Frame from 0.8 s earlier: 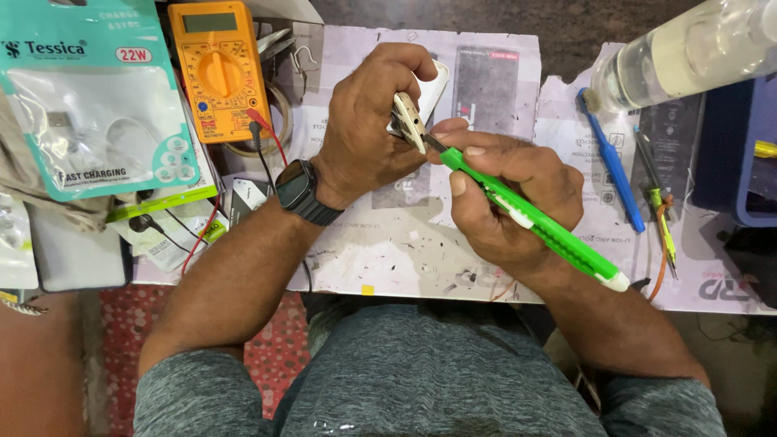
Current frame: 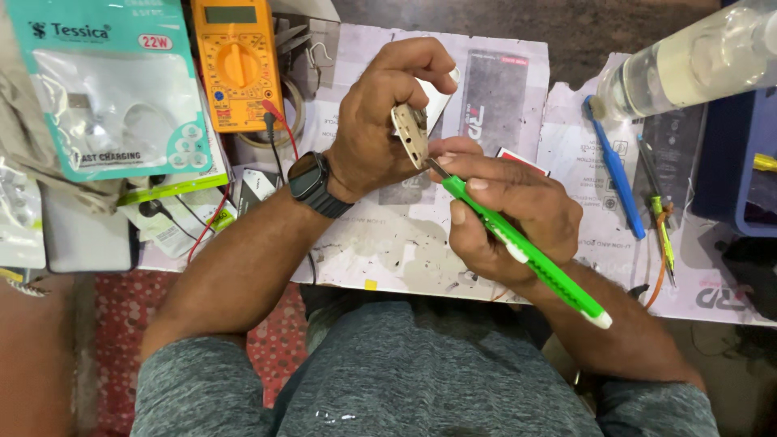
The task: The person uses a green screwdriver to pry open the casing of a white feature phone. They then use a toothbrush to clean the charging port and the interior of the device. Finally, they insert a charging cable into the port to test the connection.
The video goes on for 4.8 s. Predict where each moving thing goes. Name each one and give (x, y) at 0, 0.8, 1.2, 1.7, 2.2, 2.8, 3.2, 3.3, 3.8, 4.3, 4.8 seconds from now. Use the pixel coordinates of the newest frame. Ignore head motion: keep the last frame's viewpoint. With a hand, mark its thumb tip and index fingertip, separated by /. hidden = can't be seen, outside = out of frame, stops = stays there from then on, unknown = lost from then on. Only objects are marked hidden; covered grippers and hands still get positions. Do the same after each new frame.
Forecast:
white feature phone: (410, 134) (414, 131) (413, 130) (415, 128) (422, 121) (422, 114) (427, 120) (432, 121) (426, 117) (427, 117) (431, 125)
green-handled blade tool: (520, 244) (514, 243) (512, 242) (513, 238) (524, 227) (527, 210) (543, 200) (553, 196) (539, 201) (543, 200) (549, 196)
left hand: (466, 150)/(417, 100) (474, 144)/(421, 96) (475, 146)/(420, 95) (472, 138)/(419, 95) (467, 122)/(417, 90) (462, 124)/(421, 81) (457, 104)/(416, 85) (457, 106)/(420, 83) (459, 108)/(419, 81) (456, 110)/(420, 82) (454, 111)/(424, 86)
right hand: (455, 201)/(484, 184) (449, 190)/(474, 181) (450, 189)/(473, 181) (451, 182)/(475, 176) (463, 164)/(481, 161) (463, 151)/(486, 148) (476, 150)/(488, 141) (480, 153)/(489, 144) (472, 148)/(491, 142) (473, 149)/(491, 143) (475, 153)/(488, 145)

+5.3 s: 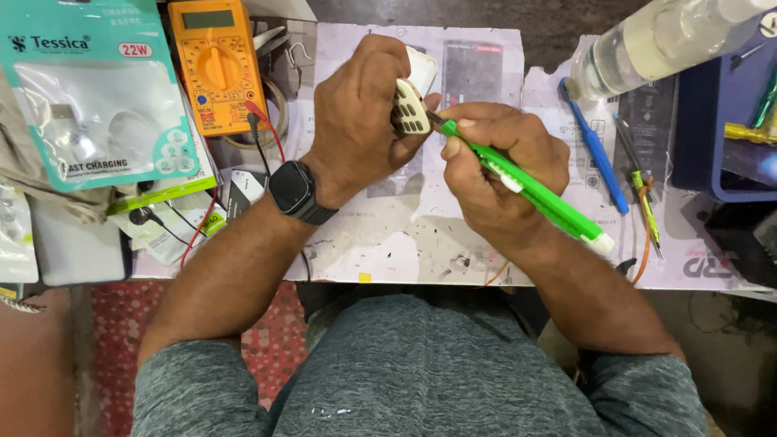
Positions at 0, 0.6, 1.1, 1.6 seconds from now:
white feature phone: (410, 109) (414, 111) (415, 114) (404, 85)
green-handled blade tool: (521, 181) (534, 183) (528, 190) (590, 166)
left hand: (440, 95)/(401, 76) (445, 95)/(404, 80) (446, 99)/(404, 84) (426, 79)/(411, 39)
right hand: (455, 139)/(474, 129) (465, 141)/(485, 132) (462, 145)/(482, 133) (547, 136)/(552, 117)

